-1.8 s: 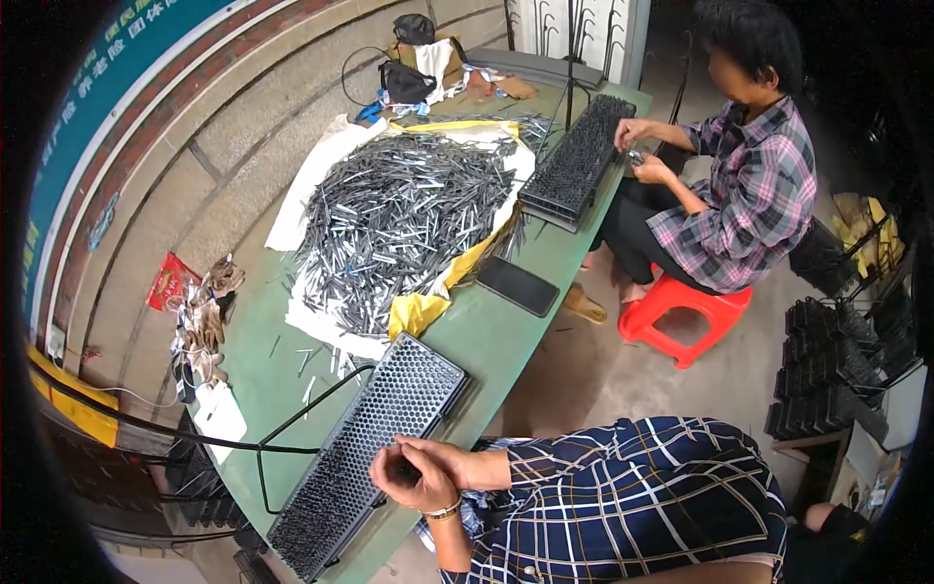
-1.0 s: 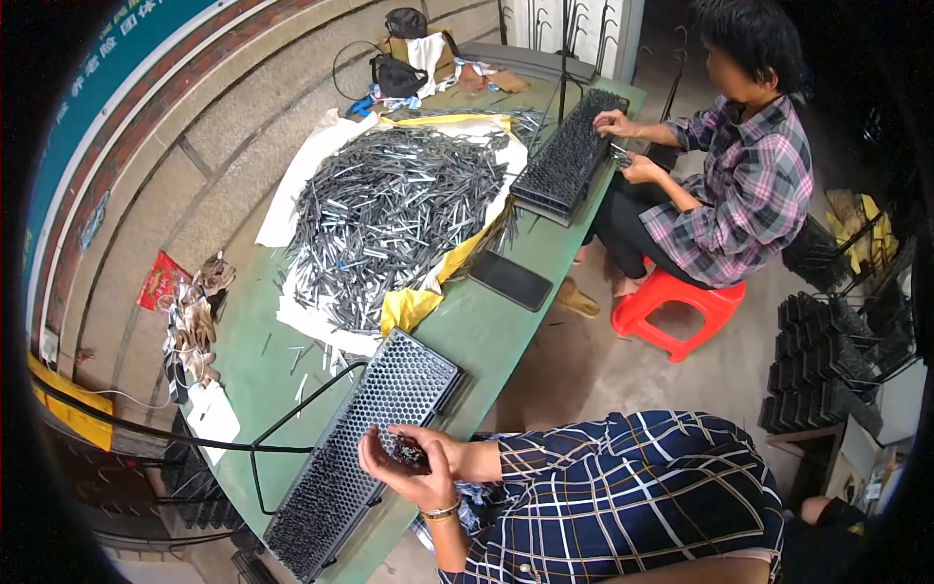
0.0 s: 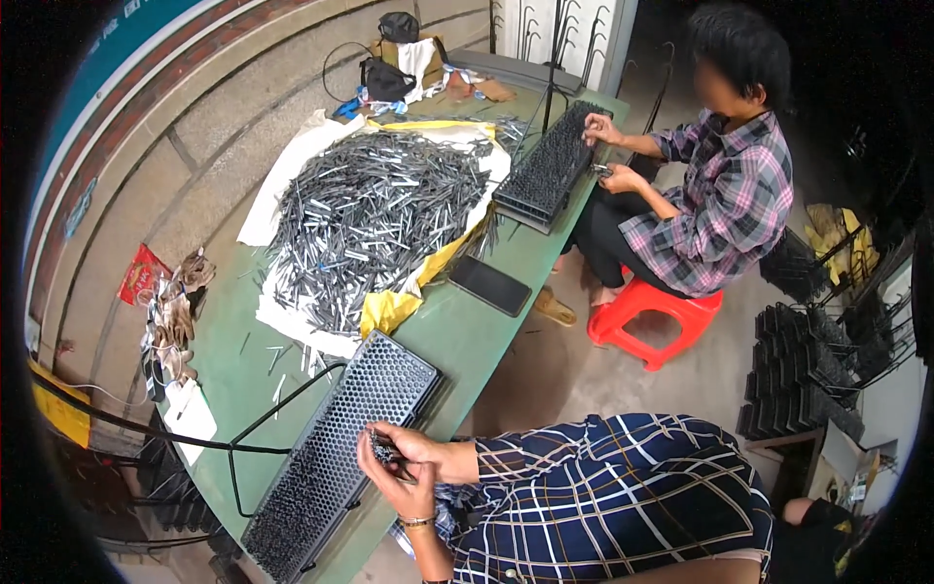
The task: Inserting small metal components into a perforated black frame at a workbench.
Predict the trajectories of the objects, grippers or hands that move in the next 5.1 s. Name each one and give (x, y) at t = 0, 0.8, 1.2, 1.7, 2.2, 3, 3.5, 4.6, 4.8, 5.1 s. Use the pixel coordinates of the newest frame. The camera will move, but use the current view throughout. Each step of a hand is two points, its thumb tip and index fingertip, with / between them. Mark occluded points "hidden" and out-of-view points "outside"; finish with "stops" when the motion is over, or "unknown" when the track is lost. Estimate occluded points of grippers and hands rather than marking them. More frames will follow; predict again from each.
bundle of thin metal components: (387, 453) (378, 466) (370, 469) (360, 485) (352, 502) (400, 490) (400, 486) (395, 478) stops
left hand: (422, 461)/(366, 436) (388, 454)/(383, 448) (374, 456)/(377, 450) (337, 476)/(352, 473) (331, 492)/(344, 490) (400, 476)/(413, 477) (405, 474)/(411, 469) (395, 464)/(404, 462) (402, 464)/(411, 462) (404, 465)/(411, 464)
right hand: (370, 422)/(373, 440) (372, 456)/(368, 463) (375, 453)/(368, 463) (382, 466)/(378, 471) (383, 481)/(383, 487) (381, 466)/(384, 466) (391, 464)/(395, 466) (328, 386)/(330, 384) stops

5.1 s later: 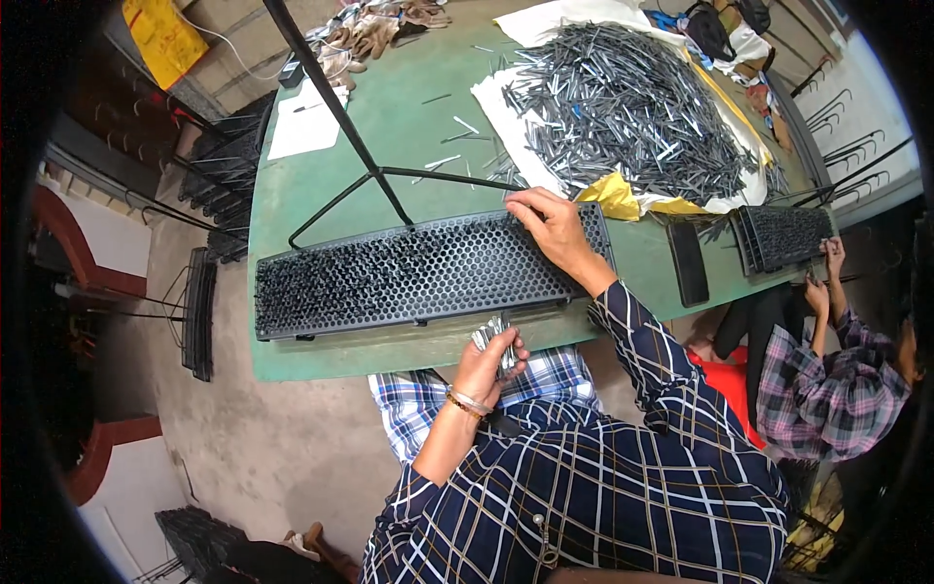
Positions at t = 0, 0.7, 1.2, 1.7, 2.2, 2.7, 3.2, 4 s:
right hand: (516, 207)/(513, 200) (507, 216)/(507, 208) (505, 214)/(506, 208) (521, 220)/(522, 213) (516, 223)/(517, 216) (515, 223)/(519, 216) (513, 219)/(516, 211) (522, 229)/(521, 219)

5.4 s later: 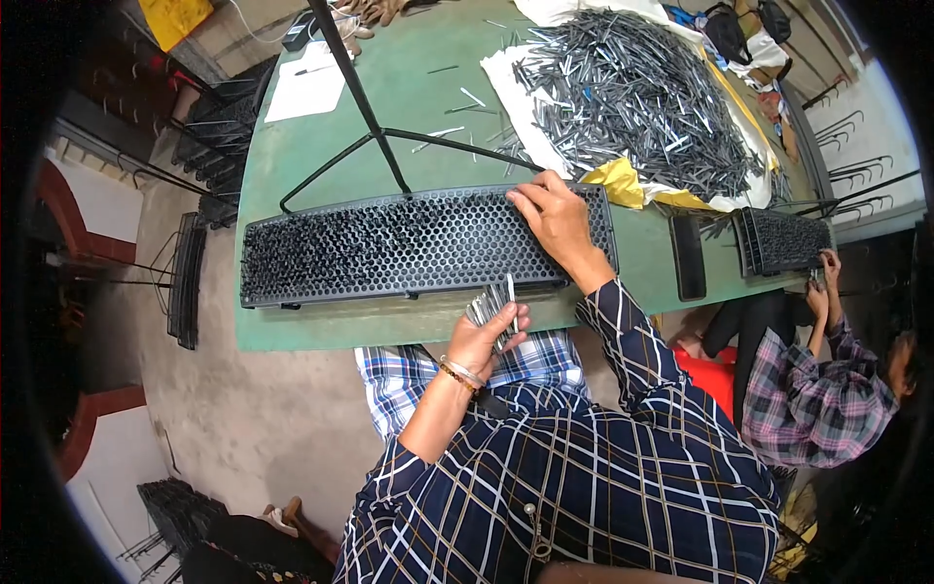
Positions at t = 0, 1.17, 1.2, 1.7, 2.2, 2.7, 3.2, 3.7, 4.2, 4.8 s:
bundle of thin metal components: (493, 307) (502, 308) (502, 308) (511, 311) (502, 299) (500, 297) (511, 308) (517, 312) (516, 313) (526, 318)
thin metal component: hidden hidden hidden hidden hidden (544, 258) (553, 187) (550, 190) (554, 192) hidden
left hand: (513, 306)/(516, 304) (522, 305)/(526, 302) (523, 306)/(527, 302) (531, 310)/(535, 308) (526, 296)/(528, 286) (520, 293)/(524, 287) (532, 312)/(535, 303) (537, 315)/(539, 308) (538, 317)/(539, 309) (546, 322)/(547, 315)
right hand: (518, 197)/(522, 188) (543, 184)/(544, 176) (541, 186)/(542, 177) (537, 200)/(537, 190) (520, 281)/(516, 279) (553, 237)/(545, 232) (560, 186)/(555, 178) (561, 188)/(556, 180) (564, 193)/(560, 187) (554, 198)/(553, 188)

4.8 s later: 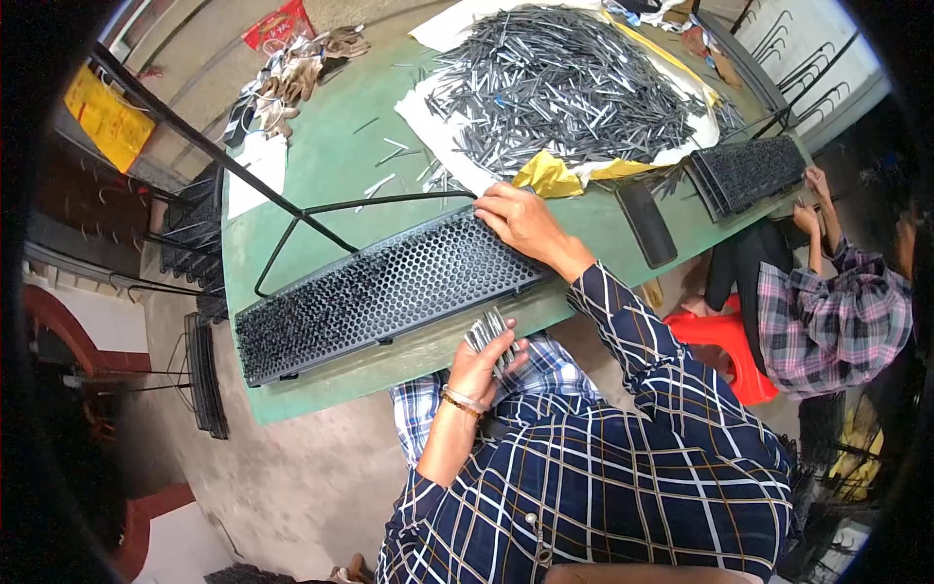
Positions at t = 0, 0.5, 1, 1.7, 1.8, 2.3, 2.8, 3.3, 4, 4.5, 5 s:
bundle of thin metal components: (490, 334) (491, 337) (466, 327) (477, 321) (473, 325) (484, 328) (486, 329) (488, 332) (496, 332) stops
thin metal component: hidden hidden hidden (492, 304) (495, 286) (494, 200) (485, 209) hidden hidden hidden hidden
left hand: (510, 333)/(511, 326) (513, 334)/(514, 325) (480, 319)/(478, 310) (494, 316)/(496, 309) (491, 315)/(493, 311) (504, 321)/(508, 318) (504, 326)/(510, 319) (505, 330)/(510, 323) (515, 330)/(518, 322) stops
right hand: (484, 216)/(480, 207) (481, 216)/(480, 210) (469, 277)/(469, 273) (494, 290)/(495, 292) (498, 267)/(497, 268) (497, 201)/(500, 195) (491, 211)/(494, 203) stops

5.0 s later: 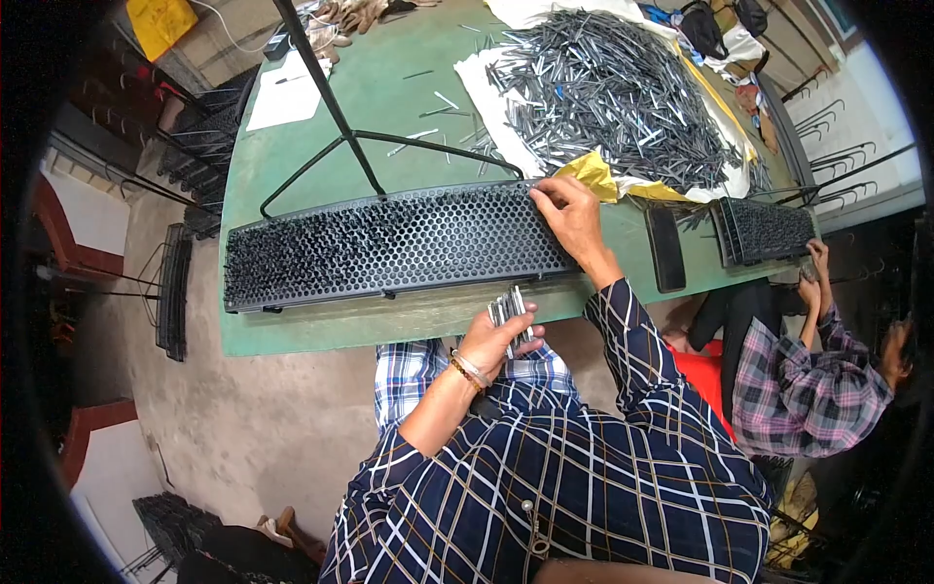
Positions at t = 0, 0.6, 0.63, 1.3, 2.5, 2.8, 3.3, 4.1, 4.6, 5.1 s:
bundle of thin metal components: (509, 312) (500, 297) (498, 298) (502, 293) (517, 301) (507, 292) (501, 294) (510, 300) stops
left hand: (531, 317)/(534, 309) (522, 300)/(526, 291) (520, 299)/(524, 290) (523, 290)/(525, 286) (538, 303)/(541, 296) (530, 293)/(534, 286) (525, 289)/(529, 283) (531, 299)/(538, 296) stops
right hand: (537, 194)/(540, 187) (534, 217)/(533, 211) (525, 230)/(523, 225) (533, 257)/(527, 258) (551, 192)/(552, 184) (542, 221)/(543, 214) (545, 238)/(539, 238) (564, 189)/(562, 182) stops

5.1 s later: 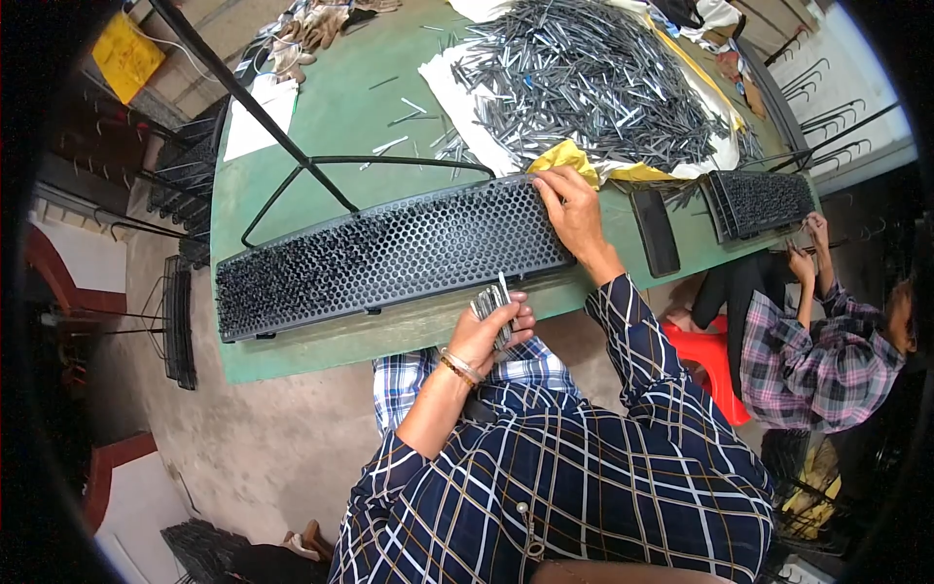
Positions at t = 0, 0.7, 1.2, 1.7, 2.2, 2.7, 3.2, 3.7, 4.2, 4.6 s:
bundle of thin metal components: (493, 305) (459, 302) (440, 311) (439, 316) (422, 314) (420, 309) (427, 308) (433, 316) (424, 308) (427, 304)
thin metal component: hidden hidden hidden hidden hidden (436, 286) (417, 219) hidden hidden hidden
left hand: (516, 304)/(522, 297) (481, 297)/(490, 289) (457, 301)/(468, 295) (453, 305)/(468, 303) (441, 306)/(451, 297) (439, 300)/(447, 289) (446, 301)/(454, 292) (453, 307)/(461, 297) (444, 300)/(455, 288) (447, 295)/(455, 283)
right hand: (541, 185)/(540, 174) (470, 275)/(469, 273) (401, 208)/(401, 188) (396, 208)/(397, 194) (405, 245)/(408, 233) (428, 272)/(426, 269) (425, 212)/(420, 205) (406, 214)/(404, 204) (420, 262)/(421, 258) (434, 281)/(434, 276)

